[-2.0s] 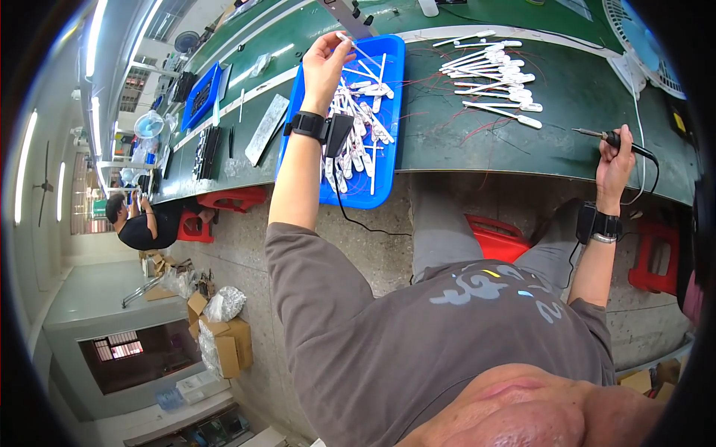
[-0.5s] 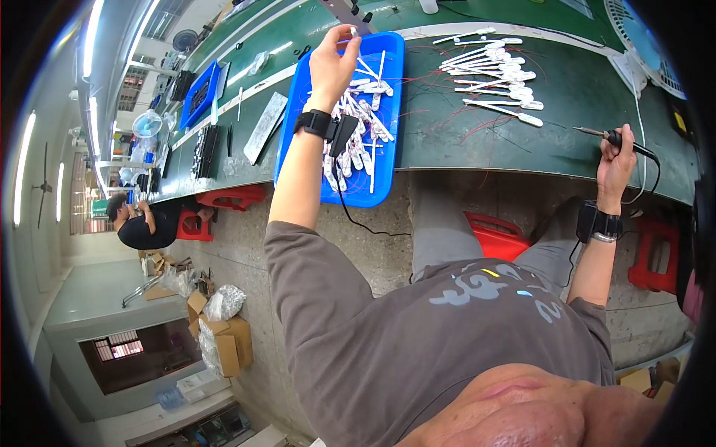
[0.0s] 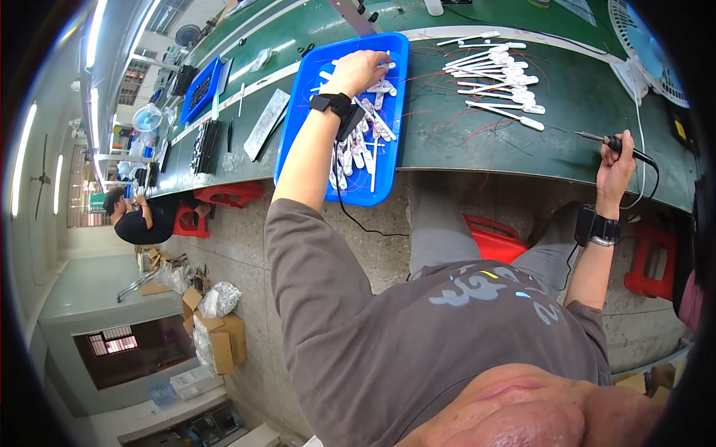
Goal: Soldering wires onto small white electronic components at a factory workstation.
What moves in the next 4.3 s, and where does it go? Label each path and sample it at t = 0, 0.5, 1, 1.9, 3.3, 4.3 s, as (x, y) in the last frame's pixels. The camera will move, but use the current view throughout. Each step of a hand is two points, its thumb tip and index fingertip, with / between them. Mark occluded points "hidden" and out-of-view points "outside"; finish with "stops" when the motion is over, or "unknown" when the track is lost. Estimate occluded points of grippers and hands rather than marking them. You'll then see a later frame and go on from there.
black soldering iron: (615, 143) (616, 143) (618, 143) (615, 143) (614, 142) (593, 145)
white wired stick component: hidden hidden (339, 122) (284, 111) (185, 70) (511, 143)
left hand: (386, 69)/(388, 61) (300, 103)/(298, 98) (333, 132)/(341, 123) (267, 111)/(271, 100) (208, 64)/(200, 49) (536, 152)/(538, 140)
right hand: (627, 135)/(617, 137) (629, 135)/(619, 140) (630, 134)/(620, 144) (628, 134)/(618, 145) (628, 134)/(618, 138) (601, 129)/(594, 143)

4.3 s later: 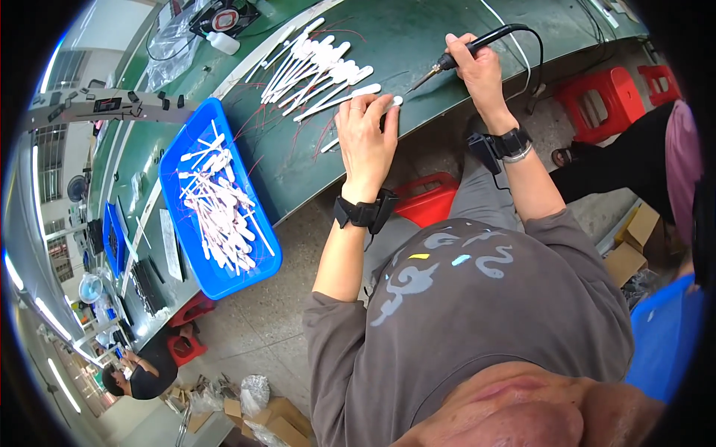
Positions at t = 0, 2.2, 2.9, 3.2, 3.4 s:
black soldering iron: (450, 60) (447, 63) (467, 56) stops
white wired stick component: (364, 123) hidden (273, 62) (262, 30) (296, 38)
right hand: (447, 39)/(450, 57) (445, 42)/(451, 59) (470, 35)/(472, 50) (467, 34)/(470, 48) (464, 34)/(465, 45)

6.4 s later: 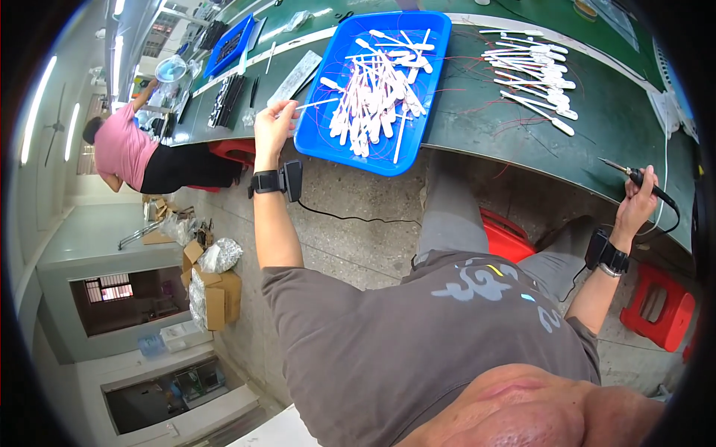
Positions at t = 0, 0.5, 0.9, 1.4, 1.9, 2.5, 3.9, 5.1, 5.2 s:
white wired stick component: (307, 106) (294, 118) (308, 113) (323, 115) stops
white wired stick component: hidden hidden hidden hidden hidden hidden (361, 83) (548, 149) (550, 150)
left hand: (295, 104)/(296, 104) (285, 121)/(282, 118) (307, 120)/(302, 117) (310, 120)/(306, 113) (315, 122)/(316, 114) (318, 122)/(319, 116) (361, 93)/(353, 85) (573, 165)/(576, 152) (572, 165)/(575, 154)

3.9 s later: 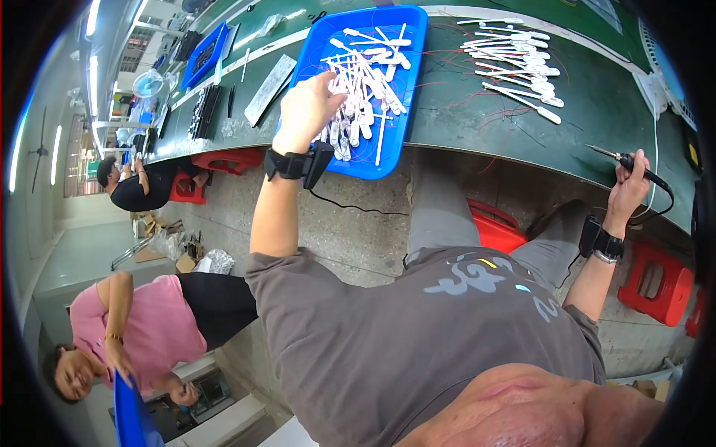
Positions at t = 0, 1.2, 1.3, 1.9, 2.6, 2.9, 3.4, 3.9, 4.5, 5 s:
white wired stick component: (340, 85) (533, 139) (534, 139) (533, 139) (533, 139) (533, 138) (523, 127) (526, 96) stops
left hand: (340, 95)/(331, 88) (561, 153)/(564, 141) stops
right hand: (639, 152)/(631, 155) (631, 148)/(625, 158) (628, 145)/(623, 158) (625, 142)/(618, 155) (624, 143)/(617, 156) (628, 145)/(621, 158) (634, 151)/(629, 161) (634, 146)/(627, 152) (642, 152)/(634, 157) (641, 152)/(633, 157)

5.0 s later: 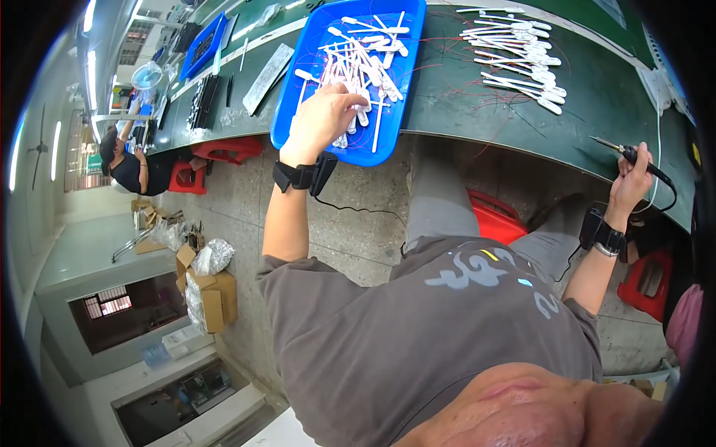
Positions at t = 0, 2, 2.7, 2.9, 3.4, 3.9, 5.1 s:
white wired stick component: (358, 95) (275, 35) outside (509, 65) (540, 127) stops
left hand: (355, 109)/(363, 102) (250, 26)/(264, 10) outside (511, 67)/(510, 59) (562, 138)/(562, 126) stops
right hand: (643, 146)/(635, 151) (643, 147)/(635, 149) (644, 147)/(637, 148) (637, 144)/(631, 149) (636, 144)/(629, 151) (628, 137)/(621, 151) (633, 141)/(625, 152)

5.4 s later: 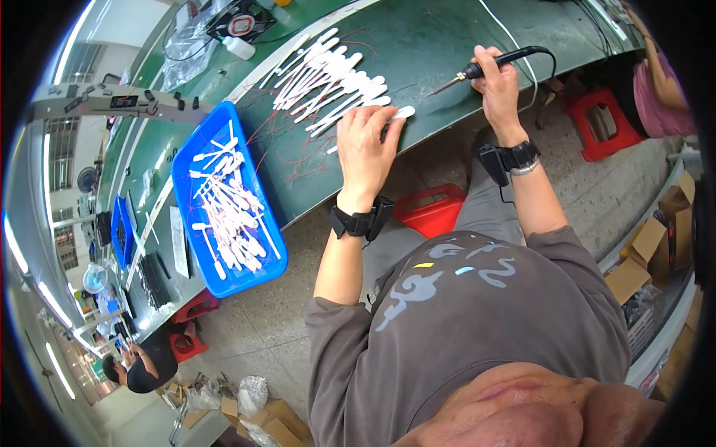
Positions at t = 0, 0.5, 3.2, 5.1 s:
white wired stick component: (374, 129) (331, 87) hidden hidden
left hand: (397, 119)/(389, 111) (355, 78)/(348, 76) (127, 208)/(130, 200) unknown
right hand: (477, 50)/(480, 64) (477, 46)/(475, 56) (485, 43)/(481, 53) (461, 53)/(466, 68)

